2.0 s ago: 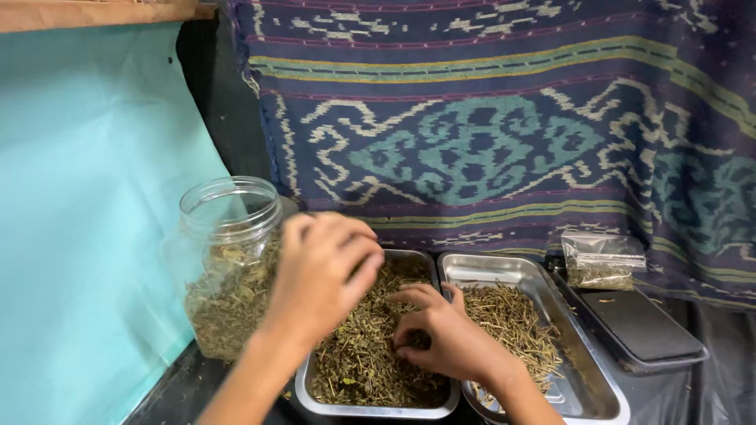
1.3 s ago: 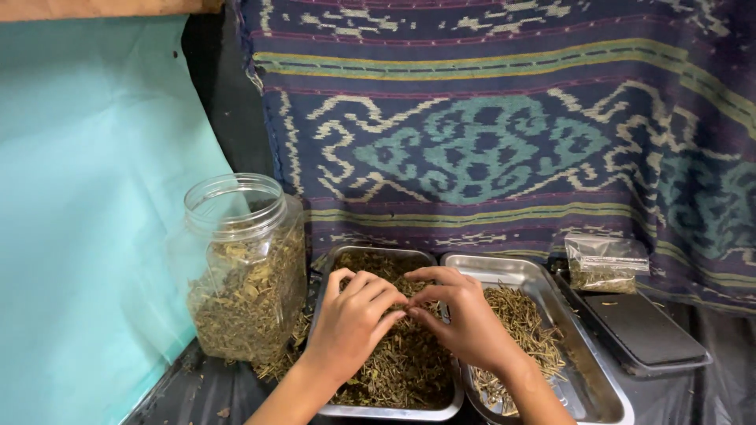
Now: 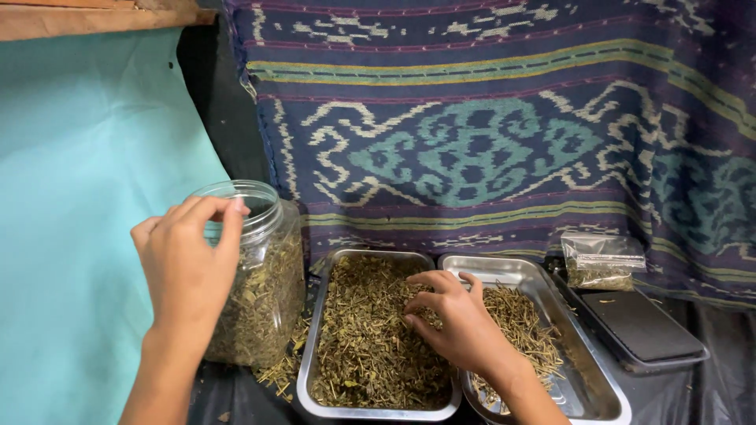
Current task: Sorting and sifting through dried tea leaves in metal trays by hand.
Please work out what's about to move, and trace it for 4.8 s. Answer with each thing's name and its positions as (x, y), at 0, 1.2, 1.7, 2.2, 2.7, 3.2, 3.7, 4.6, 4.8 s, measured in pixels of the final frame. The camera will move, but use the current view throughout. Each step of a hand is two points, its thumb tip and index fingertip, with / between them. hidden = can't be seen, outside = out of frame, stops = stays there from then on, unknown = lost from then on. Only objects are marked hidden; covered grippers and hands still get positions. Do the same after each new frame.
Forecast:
left hand: (240, 209)/(244, 223) (390, 298)/(389, 298) (386, 315)/(385, 313) (396, 323)/(391, 318) (375, 303)/(374, 298) (205, 193)/(210, 195) (391, 294)/(395, 284) (370, 346)/(370, 345) (378, 336)/(372, 336)
right hand: (405, 325)/(406, 318) (404, 330)/(399, 317) (403, 331)/(401, 326) (401, 319)/(404, 320) (402, 324)/(393, 299) (401, 339)/(401, 333) (402, 341)/(402, 336) (431, 312)/(429, 293) (420, 319)/(415, 304)

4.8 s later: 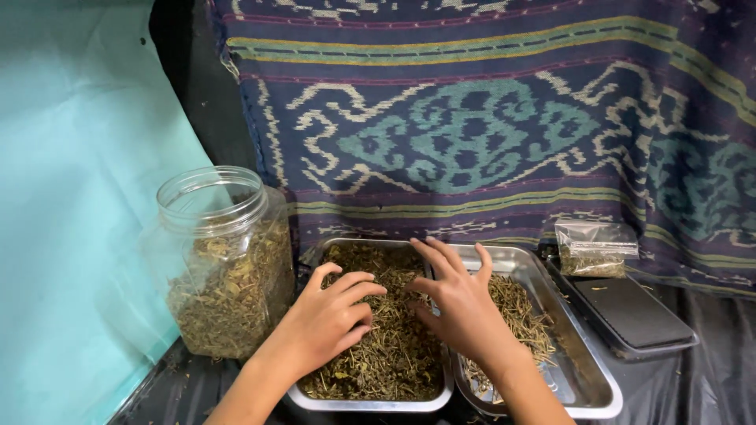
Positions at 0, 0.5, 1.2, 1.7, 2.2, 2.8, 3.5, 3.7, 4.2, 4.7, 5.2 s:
left hand: (369, 327)/(362, 327) (371, 338)/(364, 329) (369, 314)/(367, 311) (372, 313)/(373, 302) (361, 312)/(364, 304) (370, 317)/(364, 317) (380, 320)/(377, 314) (378, 321)/(375, 315) (375, 314)/(374, 303) (355, 300)/(359, 297) (364, 314)/(362, 309)
right hand: (411, 310)/(407, 294) (395, 323)/(390, 310) (396, 326)/(388, 308) (403, 312)/(400, 308) (400, 318)/(395, 300) (390, 327)/(392, 317) (386, 323)/(390, 315) (388, 323)/(389, 316) (390, 320)/(388, 312) (456, 292)/(459, 274) (405, 316)/(405, 306)

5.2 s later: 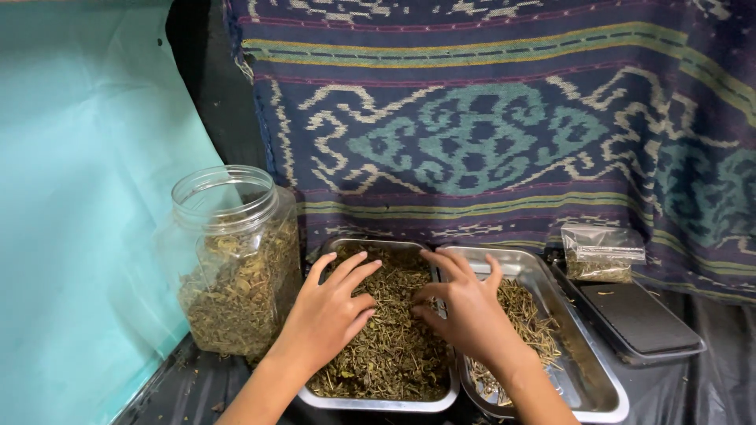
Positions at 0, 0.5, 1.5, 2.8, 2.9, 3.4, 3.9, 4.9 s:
small dried tea leaf piece: hidden hidden hidden hidden hidden hidden (385, 352) (393, 319)
left hand: (372, 313)/(369, 308) (384, 317)/(381, 309) (322, 236)/(321, 232) (371, 299)/(369, 298) (371, 307)/(369, 309) (365, 316)/(364, 315) (366, 314)/(363, 312) (387, 319)/(386, 313)
right hand: (413, 316)/(412, 306) (402, 323)/(405, 318) (404, 316)/(405, 310) (404, 321)/(394, 278) (404, 325)/(390, 284) (397, 344)/(396, 332) (394, 358)/(393, 348) (400, 329)/(401, 324)

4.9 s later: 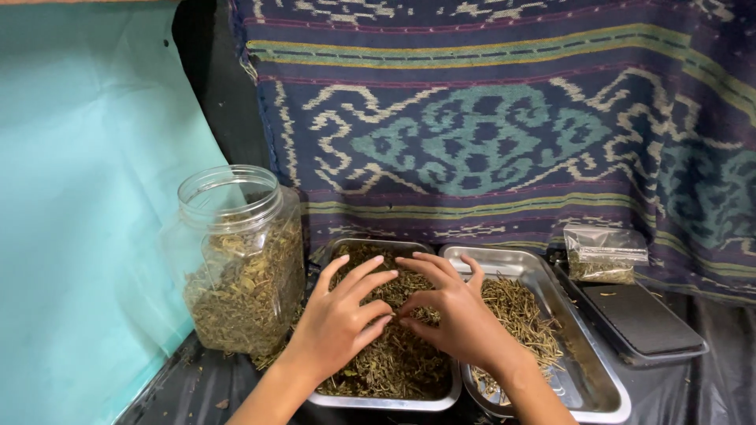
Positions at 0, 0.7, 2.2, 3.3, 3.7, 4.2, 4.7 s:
small dried tea leaf piece: (395, 318) (217, 154) hidden hidden hidden hidden hidden
left hand: (389, 318)/(387, 312) (202, 151)/(197, 158) (385, 314)/(382, 309) (372, 297)/(370, 300) (373, 302)/(371, 304) stops
right hand: (402, 328)/(402, 323) (409, 321)/(408, 315) (411, 316)/(411, 307) (466, 293)/(464, 287) (425, 315)/(422, 305) (405, 330)/(404, 325) (402, 324)/(405, 321)

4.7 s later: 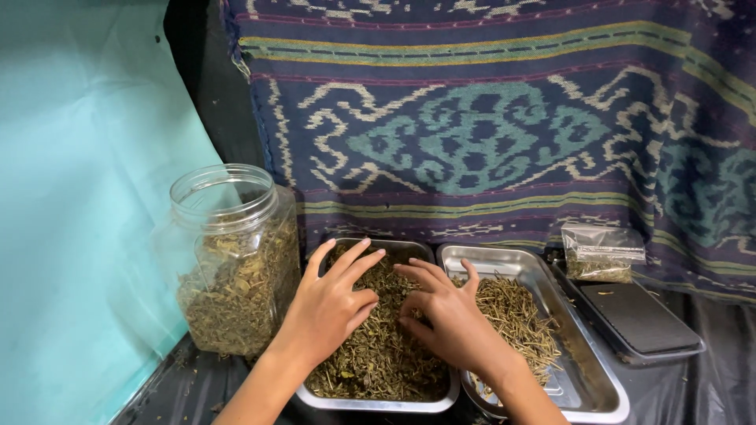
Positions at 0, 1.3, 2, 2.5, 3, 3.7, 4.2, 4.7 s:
left hand: (372, 306)/(370, 308) (368, 299)/(364, 304) (369, 303)/(369, 302) (371, 305)/(369, 306) (398, 317)/(399, 305) (355, 263)/(357, 256) (233, 179)/(235, 190) (380, 263)/(378, 258)
right hand: (400, 324)/(403, 321) (447, 330)/(447, 318) (416, 317)/(417, 313) (405, 335)/(403, 326) (400, 319)/(401, 315) (416, 300)/(415, 294) (409, 307)/(410, 301) (396, 341)/(398, 330)

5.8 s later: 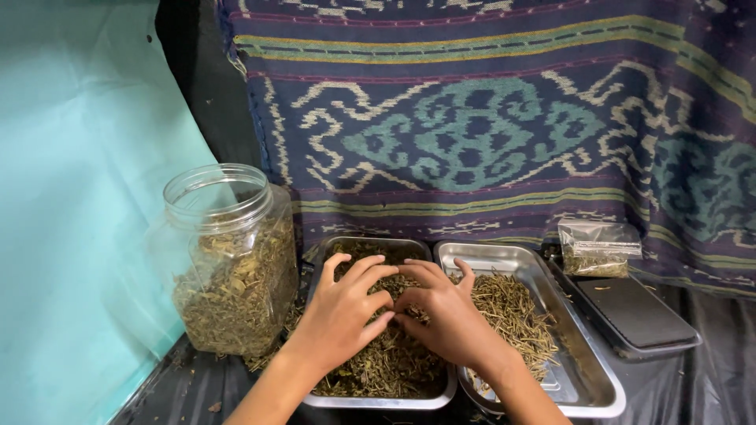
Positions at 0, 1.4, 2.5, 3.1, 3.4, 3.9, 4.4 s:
left hand: (391, 316)/(388, 306) (367, 291)/(366, 291) (392, 318)/(391, 309) (367, 295)/(367, 293) (364, 294)/(365, 293) (373, 298)/(373, 294) (369, 296)/(371, 294)
right hand: (397, 323)/(399, 315) (416, 332)/(417, 329) (407, 324)/(403, 315) (454, 291)/(447, 281) (442, 299)/(438, 285) (399, 337)/(397, 329) (442, 299)/(437, 289)

